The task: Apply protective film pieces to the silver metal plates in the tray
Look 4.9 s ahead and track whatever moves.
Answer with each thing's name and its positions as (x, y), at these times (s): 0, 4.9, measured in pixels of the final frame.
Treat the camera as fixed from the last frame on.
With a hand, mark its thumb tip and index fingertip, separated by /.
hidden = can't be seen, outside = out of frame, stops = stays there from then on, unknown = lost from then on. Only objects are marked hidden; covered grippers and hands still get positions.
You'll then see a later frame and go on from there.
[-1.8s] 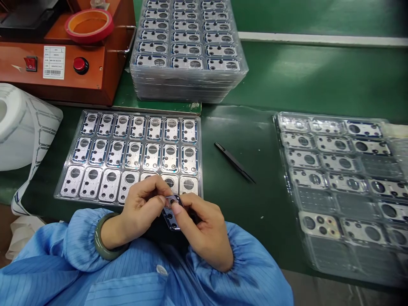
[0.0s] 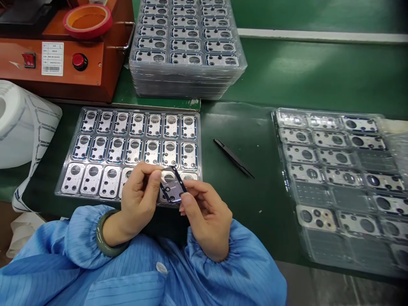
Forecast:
silver metal plate: (171, 185) (189, 182)
white backing strip of film roll: (31, 172) (17, 193)
left hand: (158, 173)/(161, 175) outside/(13, 203)

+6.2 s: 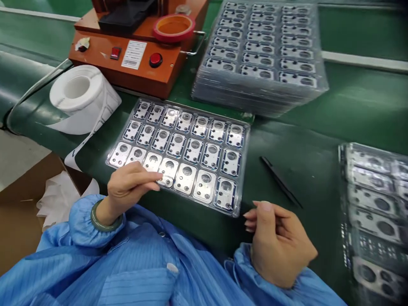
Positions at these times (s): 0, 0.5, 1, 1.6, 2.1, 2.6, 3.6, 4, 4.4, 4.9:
dark-edged protective film piece: (238, 209) (191, 212) (200, 197) (213, 194) (216, 189) (211, 186) (209, 187) stops
left hand: (157, 184)/(162, 174) (190, 232)/(196, 199) (186, 213)/(191, 190) (195, 195)/(193, 196) (199, 190)/(199, 189) (201, 191)/(199, 191) (201, 190)/(197, 194) (202, 191)/(197, 193) (202, 191)/(198, 193) (197, 193)/(197, 191)
right hand: (256, 202)/(254, 205) (211, 218)/(195, 217) (209, 207)/(204, 216) (216, 210)/(212, 216) (219, 204)/(217, 210) (218, 196)/(217, 203) (215, 194)/(214, 203) (216, 194)/(215, 203) (214, 194)/(213, 203) (214, 200)/(213, 203)

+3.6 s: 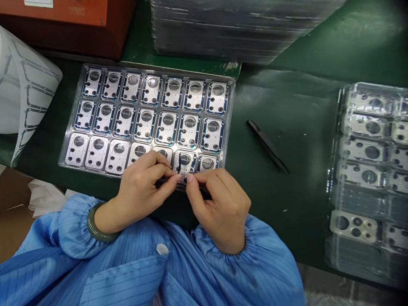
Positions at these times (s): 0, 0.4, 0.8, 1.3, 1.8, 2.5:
left hand: (176, 174)/(172, 178) (176, 175)/(173, 177) (177, 175)/(173, 177) (173, 177)/(172, 175) (172, 175)/(173, 174) (179, 174)/(175, 167)

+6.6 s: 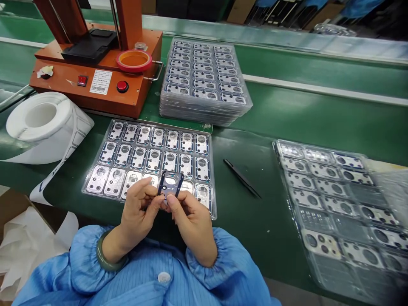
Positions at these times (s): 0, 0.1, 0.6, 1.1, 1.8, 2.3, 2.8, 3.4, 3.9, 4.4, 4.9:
silver metal plate: (170, 189) (171, 188) (163, 190) (162, 191) (164, 194) (163, 197) (160, 199) (158, 203) (157, 207) (155, 209) (154, 210)
dark-edged protective film piece: (170, 188) (171, 187) (163, 189) (162, 190) (164, 194) (163, 197) (160, 199) (158, 203) (157, 207) (155, 209) (154, 210)
left hand: (160, 200)/(154, 183) (162, 199)/(149, 173) (157, 194)/(158, 185) (160, 198)/(158, 185) (157, 200)/(162, 187) (150, 194)/(159, 190) (147, 192)/(155, 191) (141, 190)/(152, 195) (146, 191)/(153, 199) (142, 191)/(152, 202) (155, 193)/(154, 203)
right hand: (169, 197)/(166, 206) (169, 196)/(166, 205) (164, 201)/(165, 214) (166, 202)/(165, 213) (169, 200)/(169, 213) (168, 201)/(169, 214) (166, 204)/(167, 217) (164, 207)/(169, 221) (163, 211)/(170, 226) (161, 212)/(168, 225) (160, 213)/(167, 227)

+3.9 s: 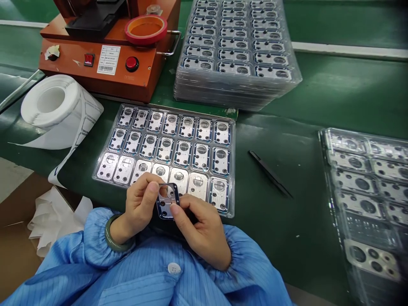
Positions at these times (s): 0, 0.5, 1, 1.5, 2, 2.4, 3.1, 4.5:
silver metal plate: (168, 201) (165, 203) (164, 203) (165, 203) (170, 208) (179, 213) (174, 206) (175, 198)
dark-edged protective film piece: (168, 201) (165, 203) (164, 203) (165, 203) (170, 208) (179, 213) (174, 206) (175, 198)
left hand: (156, 183)/(163, 192) (151, 183)/(162, 195) (165, 186)/(164, 195) (158, 182)/(165, 192) (173, 188)/(168, 198) (174, 187)/(174, 199) (171, 185)/(167, 197) (163, 180)/(163, 192)
right hand: (174, 205)/(180, 221) (171, 206)/(179, 220) (170, 207)/(177, 221) (170, 205)/(175, 219) (176, 196)/(175, 208) (184, 194)/(187, 211) (181, 194)/(179, 207) (185, 194)/(183, 209)

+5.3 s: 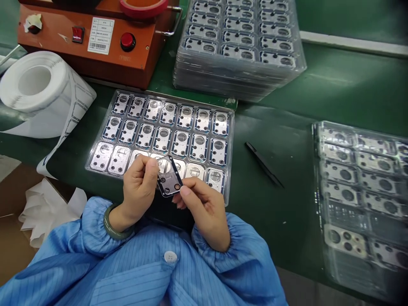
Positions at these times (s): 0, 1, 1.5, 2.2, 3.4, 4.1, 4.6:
silver metal plate: (168, 176) (168, 177) (175, 188) (196, 181) (189, 175) stops
dark-edged protective film piece: (168, 176) (168, 177) (175, 188) (196, 181) (189, 175) stops
white backing strip of film roll: (49, 157) (49, 157) (49, 157) (49, 157) (49, 157) (51, 152) (32, 155)
dark-edged protective film piece: hidden hidden hidden hidden hidden (53, 148) (73, 161)
left hand: (153, 160)/(153, 174) (154, 161)/(155, 174) (165, 169)/(164, 179) (170, 173)/(173, 174) (85, 178)/(66, 178) (43, 160)/(43, 156) (65, 170)/(52, 163)
right hand: (181, 186)/(176, 193) (173, 193)/(171, 184) (179, 189)/(177, 192) (201, 180)/(204, 172) unknown

